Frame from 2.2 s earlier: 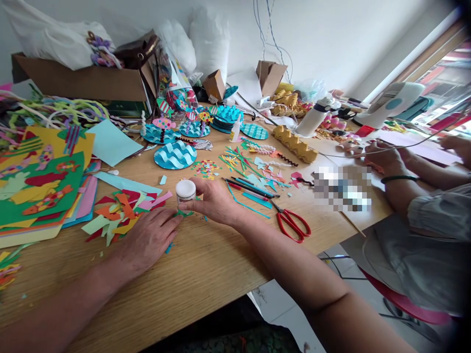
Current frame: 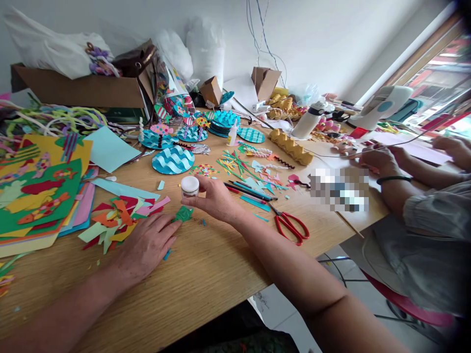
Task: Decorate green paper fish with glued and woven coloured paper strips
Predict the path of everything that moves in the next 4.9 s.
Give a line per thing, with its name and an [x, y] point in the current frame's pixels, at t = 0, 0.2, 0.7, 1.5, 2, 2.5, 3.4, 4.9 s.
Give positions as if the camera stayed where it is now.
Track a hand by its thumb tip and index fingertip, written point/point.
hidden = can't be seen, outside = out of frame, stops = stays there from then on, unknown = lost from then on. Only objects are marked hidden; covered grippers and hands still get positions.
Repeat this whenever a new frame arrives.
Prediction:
small white glue bottle: [189, 190] [189, 193] [188, 192] [191, 191] [190, 191] [191, 190] [191, 189] [181, 195]
right hand: [179, 201]/[183, 191] [180, 202]/[184, 193] [179, 204]/[185, 195] [180, 201]/[184, 190] [181, 202]/[185, 193] [182, 202]/[186, 191] [179, 202]/[184, 191] [170, 207]/[174, 195]

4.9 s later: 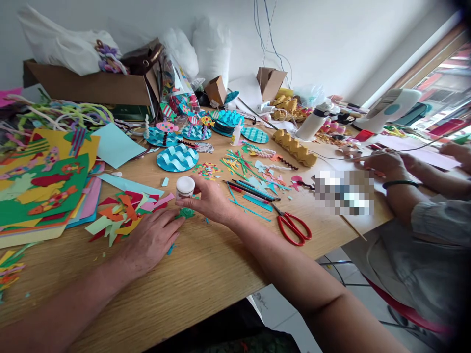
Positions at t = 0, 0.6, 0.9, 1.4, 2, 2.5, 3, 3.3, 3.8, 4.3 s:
small white glue bottle: [185, 191] [188, 189] [194, 184] [194, 185] [196, 185] [193, 188] [189, 192] [190, 193] [187, 195] [191, 190]
right hand: [175, 203]/[178, 191] [177, 202]/[181, 190] [182, 196]/[187, 187] [184, 196]/[190, 186] [186, 197]/[191, 187] [183, 201]/[187, 190] [181, 206]/[186, 195] [181, 207]/[185, 195] [180, 208]/[184, 196] [180, 203]/[184, 191]

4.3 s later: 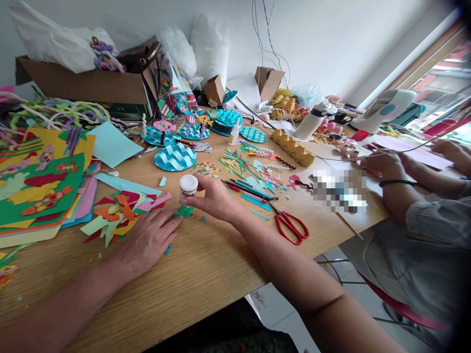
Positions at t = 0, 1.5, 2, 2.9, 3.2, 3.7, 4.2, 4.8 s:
small white glue bottle: [188, 189] [190, 186] [193, 183] [190, 189] [191, 185] [189, 186] [193, 183] [196, 180]
right hand: [177, 202]/[181, 190] [181, 197]/[185, 186] [183, 196]/[187, 185] [180, 201]/[185, 190] [180, 197]/[184, 186] [178, 199]/[182, 187] [182, 195]/[187, 185] [185, 192]/[190, 183]

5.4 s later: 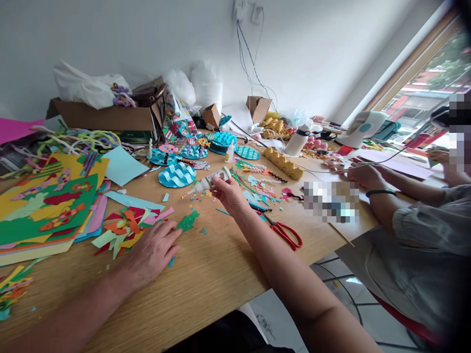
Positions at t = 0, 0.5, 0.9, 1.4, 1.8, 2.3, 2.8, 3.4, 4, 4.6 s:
small white glue bottle: [218, 178] [179, 198] [190, 190] [218, 153] stops
left hand: [176, 241]/[183, 232] [181, 215]/[184, 198] [194, 197]/[196, 187] [173, 211]/[183, 218] [166, 227]/[178, 236] [166, 235]/[177, 241] [163, 241]/[178, 241] [166, 239]/[182, 236] stops
right hand: [213, 177]/[214, 179] [193, 199]/[194, 196] [184, 214]/[188, 205] [214, 163]/[218, 159] [214, 165]/[217, 160] [219, 188]/[216, 189] [219, 182]/[215, 184] [203, 179]/[200, 179] [201, 180]/[198, 180] [205, 177]/[204, 179]

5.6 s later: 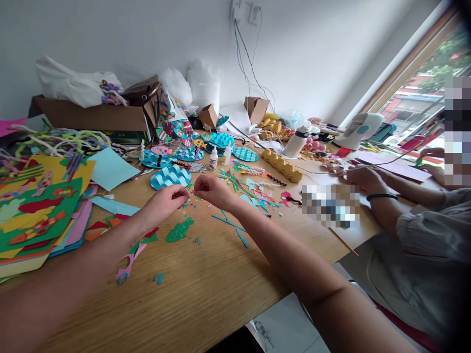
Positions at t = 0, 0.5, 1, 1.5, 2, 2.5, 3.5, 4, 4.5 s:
left hand: [190, 197]/[189, 200] [175, 210]/[173, 215] [176, 206]/[172, 214] [168, 224]/[167, 232] [169, 232]/[170, 238] [162, 242]/[161, 251] [169, 236]/[171, 244] [154, 268]/[159, 283] unknown
right hand: [197, 193]/[195, 192] [211, 185]/[205, 186] [202, 190]/[199, 190] [199, 202]/[196, 204] [203, 212]/[200, 216] [208, 234]/[206, 239] [210, 249]/[207, 250] [210, 209]/[206, 214] [189, 208]/[185, 210]

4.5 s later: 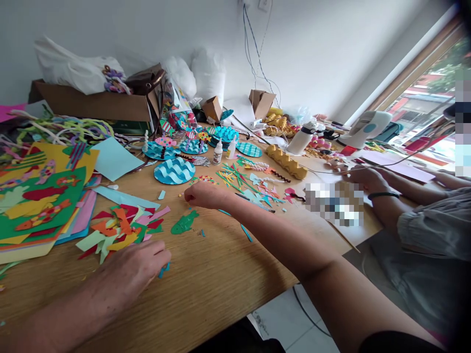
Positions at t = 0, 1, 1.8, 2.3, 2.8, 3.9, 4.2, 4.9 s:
right hand: [193, 201]/[190, 203] [221, 183]/[214, 185] [209, 183]/[209, 181] [211, 181]/[210, 180] [215, 177]/[212, 179] [208, 191]/[205, 196] stops

